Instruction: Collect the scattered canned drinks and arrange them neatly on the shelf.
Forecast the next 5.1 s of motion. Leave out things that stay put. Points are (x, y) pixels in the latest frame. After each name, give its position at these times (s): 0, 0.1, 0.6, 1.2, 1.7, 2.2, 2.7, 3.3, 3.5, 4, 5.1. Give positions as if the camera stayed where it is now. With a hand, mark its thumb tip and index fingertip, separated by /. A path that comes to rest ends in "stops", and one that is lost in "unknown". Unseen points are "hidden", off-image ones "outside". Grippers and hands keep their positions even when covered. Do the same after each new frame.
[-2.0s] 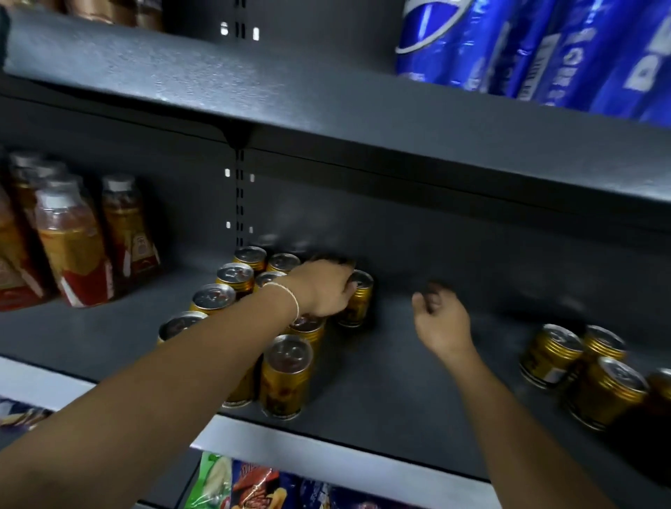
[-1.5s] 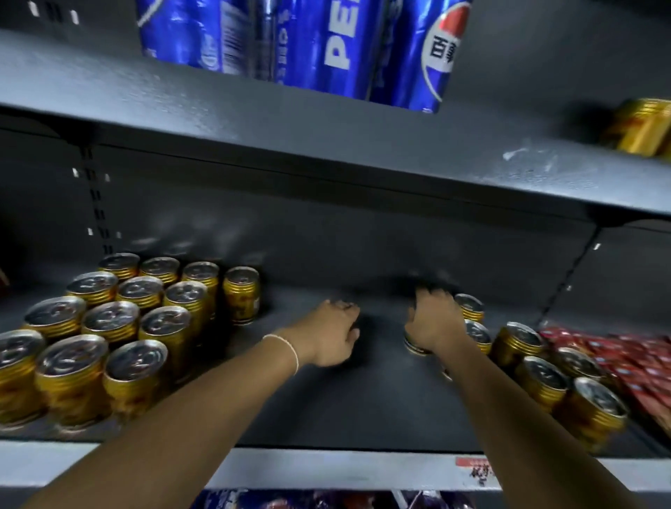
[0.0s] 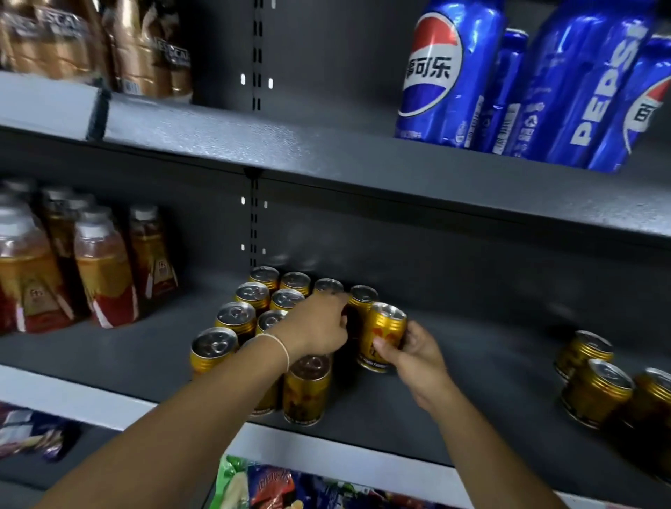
gold Red Bull can: (382, 337) (371, 339) (362, 331) stops
gold Red Bull can: (597, 392) (597, 392) (597, 392) (597, 392) (597, 392) (582, 391) (582, 391) (515, 365) (486, 347) (419, 354) (361, 357)
left hand: (344, 318)/(346, 306) (339, 324)/(340, 307) (346, 327)/(348, 303) (346, 327)/(348, 303) (379, 320)/(376, 308) (511, 361)/(497, 348) (543, 385)/(524, 370) (541, 414)/(520, 367) (523, 399)/(487, 358) (425, 376)/(397, 324) (336, 355)/(344, 326)
right hand: (373, 344)/(383, 326) (360, 349)/(371, 330) (352, 349)/(368, 326) (354, 344)/(370, 323) (469, 337)/(463, 359) (585, 370)/(601, 353) (589, 369)/(600, 348) (529, 343)/(535, 317) (507, 324)/(510, 301) (417, 355)/(422, 337) (338, 385)/(364, 339)

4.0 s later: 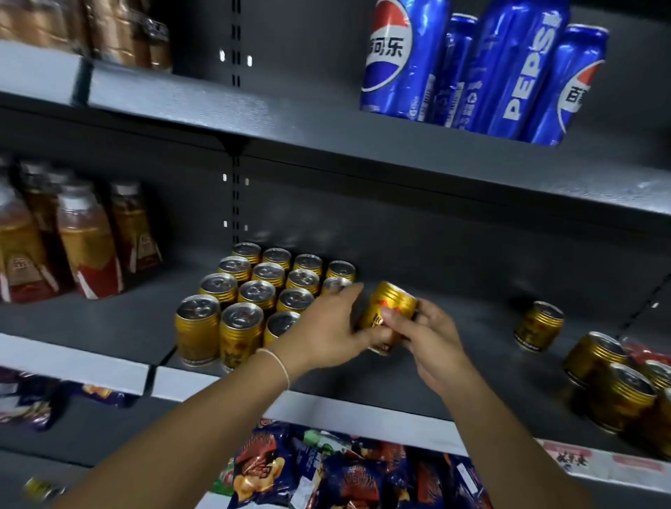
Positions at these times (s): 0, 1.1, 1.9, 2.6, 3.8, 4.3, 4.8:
gold Red Bull can: (387, 317) (335, 324) (336, 328) (334, 324) (333, 316) stops
gold Red Bull can: (619, 397) (619, 397) (619, 397) (619, 397) (571, 387) (498, 354) (362, 349)
left hand: (389, 332)/(368, 290) (312, 318)/(321, 294) (312, 319)/(316, 292) (313, 319)/(317, 293) (569, 414)/(555, 374) (524, 399)/(501, 362) (331, 333)/(339, 306)
right hand: (382, 314)/(390, 301) (315, 348)/(339, 307) (347, 357)/(362, 314) (317, 346)/(342, 317) (586, 367)/(594, 350) (524, 343)/(516, 323) (354, 358)/(371, 334)

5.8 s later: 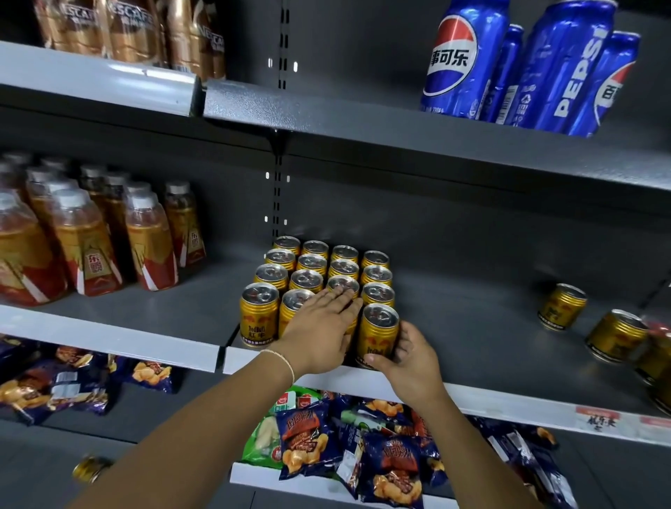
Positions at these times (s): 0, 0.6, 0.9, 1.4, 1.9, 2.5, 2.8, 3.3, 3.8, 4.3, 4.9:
gold Red Bull can: (664, 388) (664, 388) (664, 388) (649, 377) (647, 381) (518, 311) (457, 291) (406, 279) (406, 275) stops
left hand: (352, 329)/(363, 289) (351, 332)/(366, 287) (413, 323)/(432, 290) (575, 368)/(584, 346) (625, 388)/(617, 364) (550, 339)/(525, 316) (468, 303)/(456, 295) (402, 280)/(387, 254) (400, 278)/(386, 256) (405, 276)/(388, 256) (547, 324)/(533, 307)
right hand: (365, 362)/(383, 323) (371, 357)/(395, 314) (469, 343)/(469, 330) (661, 380)/(666, 359) (663, 367)/outside (537, 300)/(530, 293) (456, 288)/(461, 280) (395, 290)/(407, 272) (396, 289)/(405, 270) (409, 286)/(428, 270) (583, 319)/(589, 303)

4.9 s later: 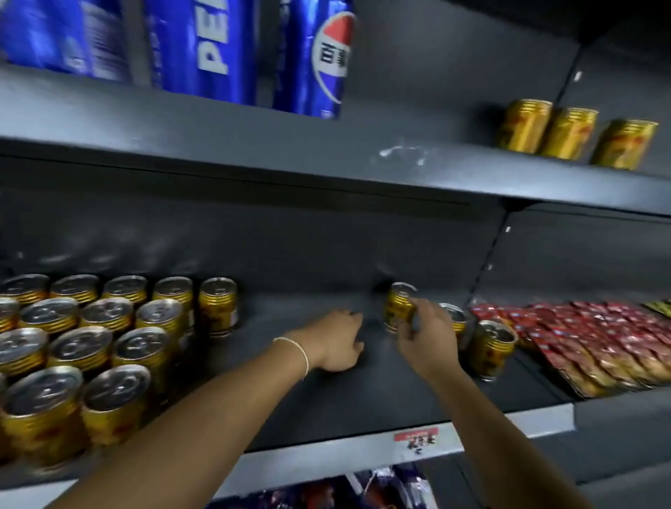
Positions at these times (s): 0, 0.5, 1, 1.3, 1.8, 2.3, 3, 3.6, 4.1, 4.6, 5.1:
gold Red Bull can: (490, 349) (485, 347) (446, 353) (374, 343) (263, 325) (218, 332) (214, 326) stops
gold Red Bull can: (453, 321) (453, 321) (453, 321) (453, 321) (453, 321) (453, 321) (453, 321) (453, 321) (453, 321) (441, 330) (396, 336)
left hand: (364, 340)/(356, 319) (446, 370)/(435, 349) (454, 394)/(440, 362) (390, 381)/(366, 348) (271, 355)/(264, 328) (179, 334)/(186, 306) (185, 339)/(189, 304) (182, 330)/(189, 306) (347, 331)/(344, 312) (409, 362)/(402, 341) (410, 374)/(388, 355)
right hand: (404, 324)/(410, 304) (478, 341)/(492, 315) (433, 333)/(455, 312) (364, 309)/(385, 297) (254, 326)/(265, 320) (204, 351)/(224, 316) (203, 349)/(226, 316) (238, 318)/(261, 305) (398, 318)/(404, 301) (433, 330)/(450, 306) (387, 319)/(406, 301)

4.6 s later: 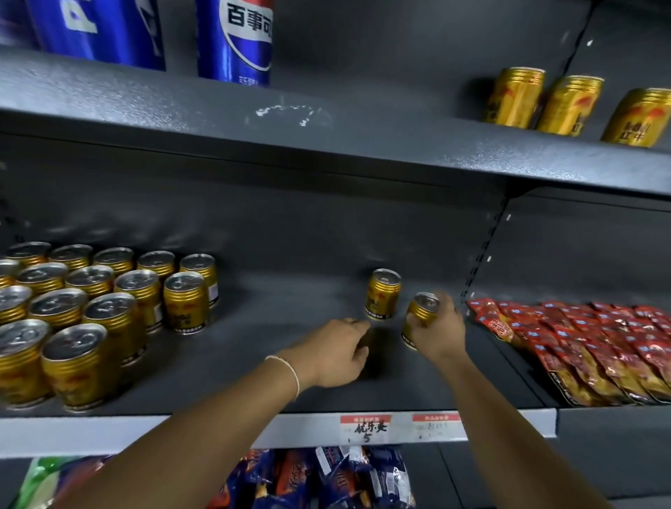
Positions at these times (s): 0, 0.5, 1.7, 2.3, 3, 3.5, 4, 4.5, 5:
gold Red Bull can: (421, 320) (357, 320) (167, 331) (170, 328) (165, 317) stops
gold Red Bull can: (383, 294) (383, 294) (383, 294) (383, 294) (383, 294) (380, 288) (370, 299) (274, 305) (161, 334)
left hand: (368, 347)/(369, 327) (361, 358)/(346, 338) (120, 316)/(137, 301) (130, 316)/(153, 292) (237, 310)/(242, 293) (320, 319)/(317, 306) (314, 329)/(311, 301) (284, 345)/(268, 266) (118, 319)/(143, 270)
right hand: (410, 319)/(432, 296) (344, 301)/(374, 285) (152, 351)/(171, 311) (146, 349)/(175, 306) (276, 301)/(290, 292) (369, 295)/(386, 275) (361, 292)/(373, 278) (263, 300)/(289, 279) (132, 346)/(181, 307)

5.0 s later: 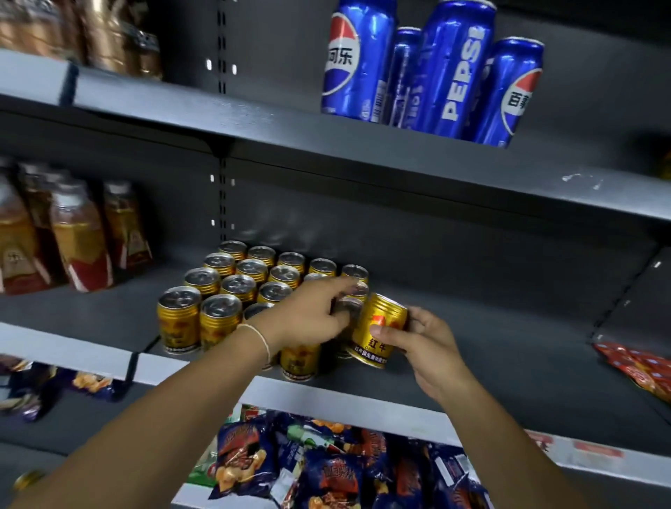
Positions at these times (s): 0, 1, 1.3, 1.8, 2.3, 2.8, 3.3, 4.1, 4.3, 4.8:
gold Red Bull can: (376, 330) (345, 353) stops
left hand: (348, 312)/(359, 276) (312, 326)/(317, 304) (316, 324)/(319, 301) (288, 262)/(285, 244) (242, 240)/(242, 236) (207, 236)/(223, 247) (207, 244)/(230, 259) (208, 243)/(230, 256) (201, 241)/(220, 256) (178, 284)/(189, 262)
right hand: (373, 335)/(385, 309) (329, 370)/(355, 329) (337, 340)/(368, 314) (347, 269)/(355, 256) (349, 268)/(355, 261) (362, 274)/(353, 282) (368, 275)/(344, 280) (358, 270)/(336, 287) (364, 268)/(341, 280) (356, 305)/(364, 290)

